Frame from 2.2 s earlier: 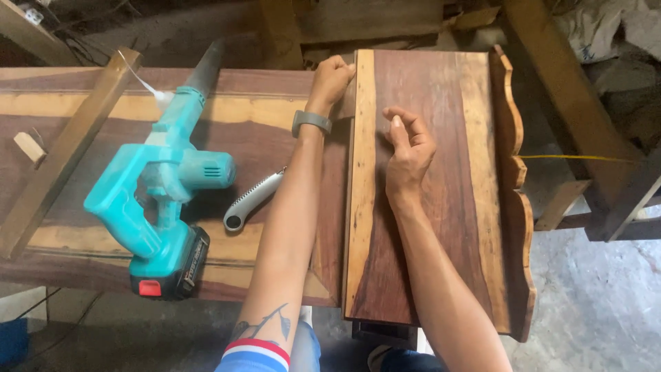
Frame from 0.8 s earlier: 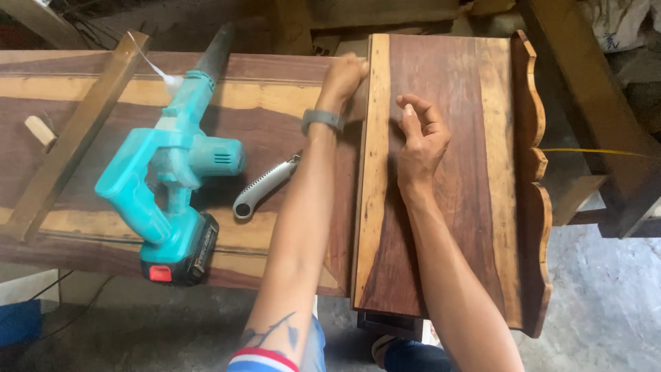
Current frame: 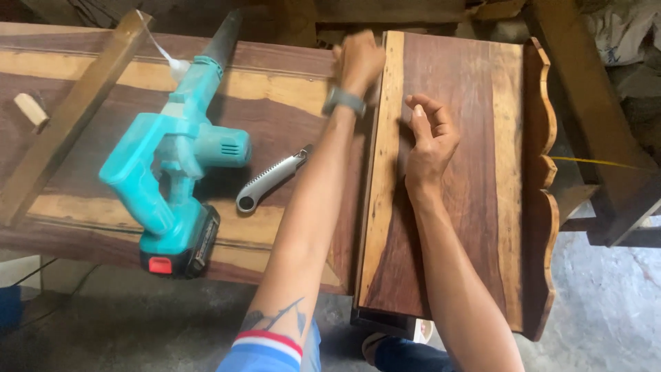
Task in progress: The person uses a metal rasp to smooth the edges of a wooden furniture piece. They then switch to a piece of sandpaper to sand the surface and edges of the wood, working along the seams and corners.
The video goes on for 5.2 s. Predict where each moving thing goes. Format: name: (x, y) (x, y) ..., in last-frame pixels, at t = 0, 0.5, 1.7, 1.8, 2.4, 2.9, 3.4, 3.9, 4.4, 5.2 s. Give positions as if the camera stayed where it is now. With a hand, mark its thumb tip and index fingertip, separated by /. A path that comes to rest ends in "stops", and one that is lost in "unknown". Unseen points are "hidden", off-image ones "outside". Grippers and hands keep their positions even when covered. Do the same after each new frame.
brown sandpaper piece: hidden hidden hidden hidden (342, 174) (349, 146) (354, 136) (348, 169) (344, 179) (336, 228)
left hand: (369, 57)/(374, 59) (370, 89)/(370, 95) (376, 147)/(374, 142) (374, 147)/(373, 141) (359, 195)/(352, 192) (360, 154)/(360, 158) (367, 148)/(365, 151) (365, 178)/(361, 191) (372, 195)/(357, 202) (356, 226)/(330, 215)
right hand: (418, 109)/(412, 99) (419, 108)/(412, 99) (364, 225)/(366, 203) (351, 232)/(363, 193) (353, 228)/(366, 190) (367, 223)/(395, 175) (383, 223)/(401, 179) (449, 248)/(464, 223) (452, 253)/(466, 228) (451, 254)/(465, 229)

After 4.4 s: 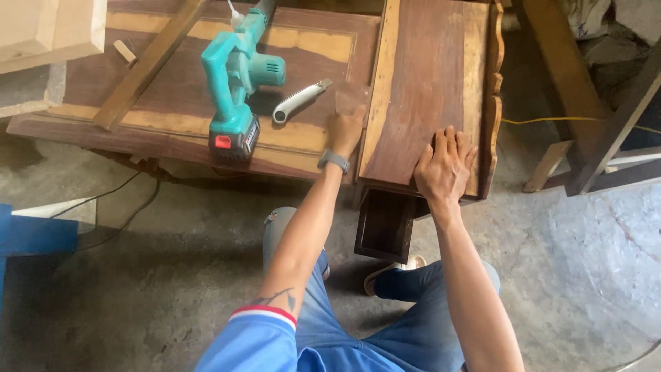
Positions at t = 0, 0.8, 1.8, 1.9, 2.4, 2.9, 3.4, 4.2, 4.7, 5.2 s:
brown sandpaper piece: (351, 99) (343, 136) (339, 135) (339, 135) (339, 135) (339, 135) (339, 135) (339, 135) (345, 124) (355, 142)
silver utility knife: (302, 99) (302, 99) (302, 99) (305, 94) (304, 140) (296, 132) (294, 134) (280, 108) (279, 119) (279, 119)
left hand: (370, 108)/(360, 124) (358, 126)/(340, 132) (315, 107)/(307, 88) (301, 109)/(295, 94) (304, 124)/(317, 128) (294, 122)/(301, 129) (295, 124)/(300, 132) (285, 126)/(270, 101) (352, 139)/(334, 135) (348, 151)/(338, 141)

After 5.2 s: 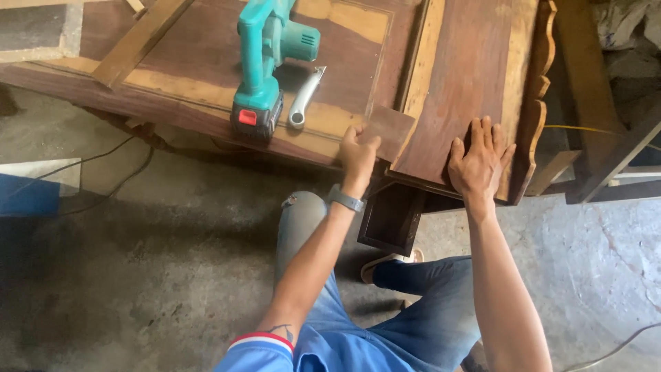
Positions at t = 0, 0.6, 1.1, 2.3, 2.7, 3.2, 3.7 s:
brown sandpaper piece: (388, 132) (379, 123) (386, 89) (388, 107) (388, 103) (391, 99) (394, 83)
left hand: (380, 140)/(369, 128) (388, 130)/(373, 128) (409, 108)/(391, 106) (405, 111)/(385, 112) (407, 113)/(395, 112) (413, 70)/(398, 74) (402, 85)/(393, 108)

